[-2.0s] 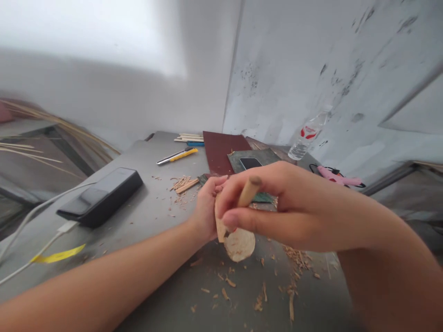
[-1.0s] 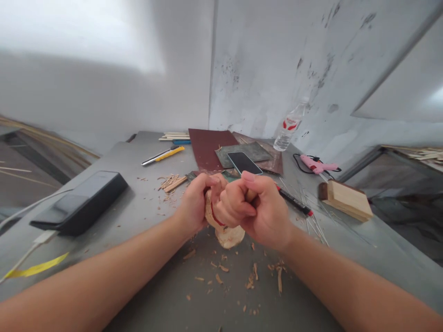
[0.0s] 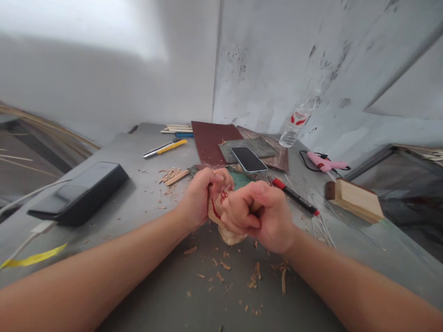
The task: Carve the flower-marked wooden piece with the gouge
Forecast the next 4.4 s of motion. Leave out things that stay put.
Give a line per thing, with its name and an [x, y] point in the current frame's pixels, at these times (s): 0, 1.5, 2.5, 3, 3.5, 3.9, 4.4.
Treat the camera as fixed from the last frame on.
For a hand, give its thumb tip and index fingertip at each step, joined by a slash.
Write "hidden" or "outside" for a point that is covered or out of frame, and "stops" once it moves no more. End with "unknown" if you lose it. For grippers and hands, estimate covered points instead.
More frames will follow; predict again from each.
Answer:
wooden piece with red flower marking: [219, 208] [222, 209] [222, 206] [221, 215] [221, 216] [229, 226] [222, 202]
wooden-handled gouge: [253, 207] [261, 201] [264, 200] [258, 200] [253, 199] [245, 201] [258, 222]
right hand: [250, 179]/[264, 222] [256, 175]/[264, 223] [272, 169]/[268, 221] [265, 166]/[260, 218] [257, 164]/[252, 217] [239, 175]/[245, 223] [254, 195]/[264, 239]

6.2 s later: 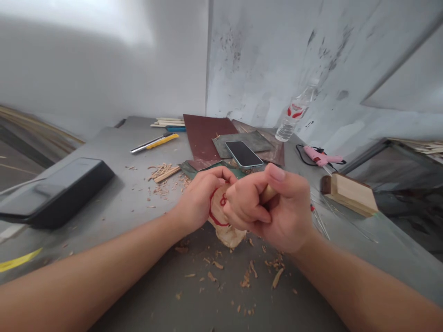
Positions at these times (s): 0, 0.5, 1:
wooden piece with red flower marking: [221, 208] [221, 228] [219, 210]
wooden-handled gouge: [267, 195] [241, 206] [262, 197]
right hand: [248, 158]/[273, 215] [237, 171]/[247, 231] [267, 155]/[272, 220]

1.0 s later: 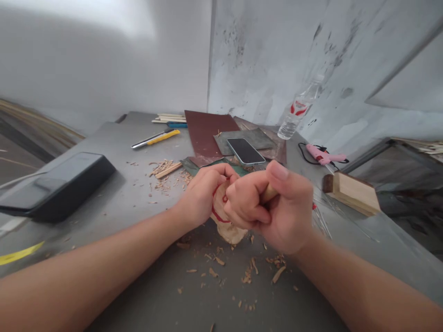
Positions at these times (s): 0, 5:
wooden piece with red flower marking: [221, 207] [231, 205]
wooden-handled gouge: [268, 194] [246, 220]
left hand: [228, 176]/[232, 189] [233, 185]/[233, 194]
right hand: [276, 149]/[277, 217] [252, 218]/[272, 231]

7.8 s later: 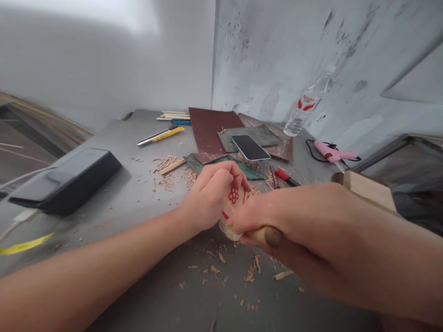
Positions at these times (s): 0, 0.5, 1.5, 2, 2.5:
wooden-handled gouge: [261, 235] [269, 217] [259, 237] [251, 219] [278, 228]
left hand: [230, 186]/[237, 190] [232, 182]/[236, 189] [237, 184]/[241, 187] [233, 182]/[238, 188] [240, 177]/[241, 184]
right hand: [268, 238]/[253, 248] [257, 229]/[255, 234] [258, 233]/[263, 258] [249, 233]/[246, 247] [228, 248]/[254, 244]

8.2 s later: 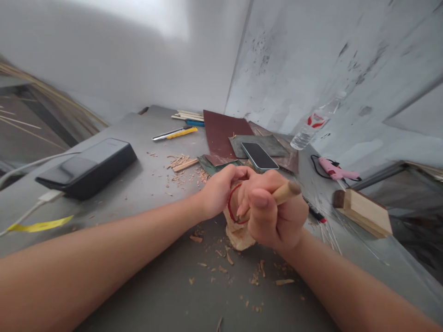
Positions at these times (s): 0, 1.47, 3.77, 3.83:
wooden-handled gouge: [278, 196] [256, 206] [260, 210] [258, 212]
right hand: [250, 193]/[247, 209] [223, 203]/[240, 228] [226, 205]/[240, 226] [224, 209]/[240, 231]

